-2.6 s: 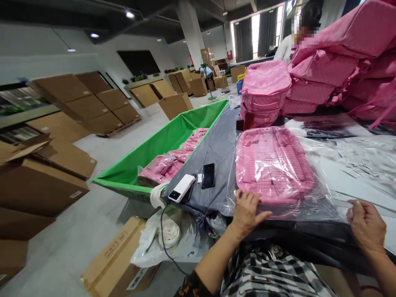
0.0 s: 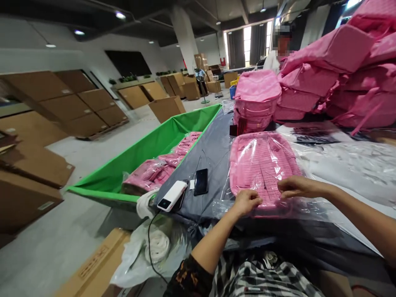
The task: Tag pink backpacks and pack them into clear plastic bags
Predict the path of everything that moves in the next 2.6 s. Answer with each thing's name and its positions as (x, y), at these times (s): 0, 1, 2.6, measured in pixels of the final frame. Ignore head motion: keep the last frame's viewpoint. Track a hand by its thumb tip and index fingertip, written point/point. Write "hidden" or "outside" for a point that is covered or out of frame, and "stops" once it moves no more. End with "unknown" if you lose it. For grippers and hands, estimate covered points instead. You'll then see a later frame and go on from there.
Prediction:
left hand: (262, 200)/(258, 205) (242, 198)/(242, 199) (242, 191)/(239, 193)
right hand: (279, 200)/(291, 196) (286, 206)/(280, 192) (302, 198)/(303, 207)

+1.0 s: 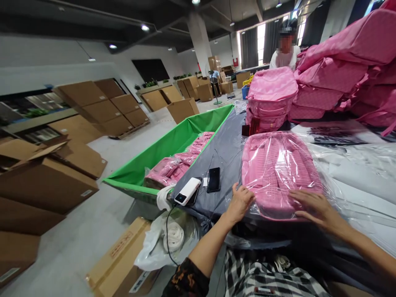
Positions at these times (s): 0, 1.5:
right hand: (302, 209)/(295, 194) (320, 202)/(321, 212)

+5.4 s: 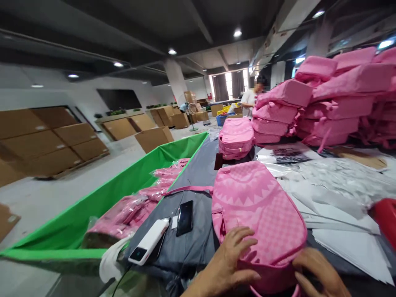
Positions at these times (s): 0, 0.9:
pink checkered backpack: (259, 216) (322, 177)
left hand: (256, 277)/(255, 241) (250, 221)/(255, 217)
right hand: (292, 275)/(288, 270) (296, 227)/(288, 215)

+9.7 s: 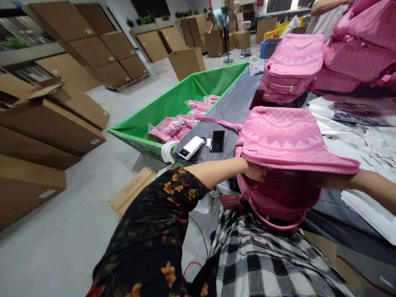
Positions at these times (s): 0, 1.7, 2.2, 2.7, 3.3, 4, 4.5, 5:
pink checkered backpack: (283, 157) hidden hidden (281, 162) (284, 157) (283, 154) (282, 153) (280, 145)

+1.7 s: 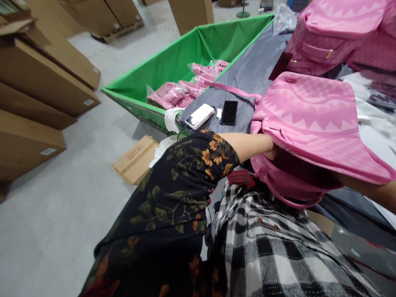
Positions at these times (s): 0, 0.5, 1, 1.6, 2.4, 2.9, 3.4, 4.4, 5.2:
pink checkered backpack: hidden hidden (310, 141) (310, 137) (310, 134) (310, 132) (311, 122) (311, 142) (312, 127)

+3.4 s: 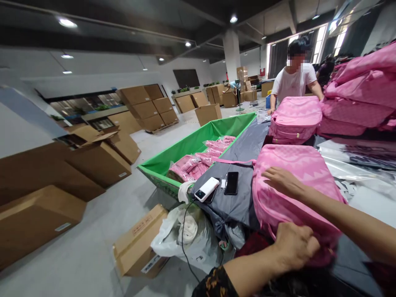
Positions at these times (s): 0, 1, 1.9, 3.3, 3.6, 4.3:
pink checkered backpack: (296, 194) (305, 212) (302, 195) (330, 205) (295, 205) (289, 198)
left hand: (314, 245)/(311, 251) (320, 263)/(316, 253) (367, 264)/(359, 274) unknown
right hand: (266, 181)/(264, 183) (353, 195)/(349, 204) (337, 273)/(332, 275) (288, 275)/(287, 276) (252, 248)/(251, 249) outside

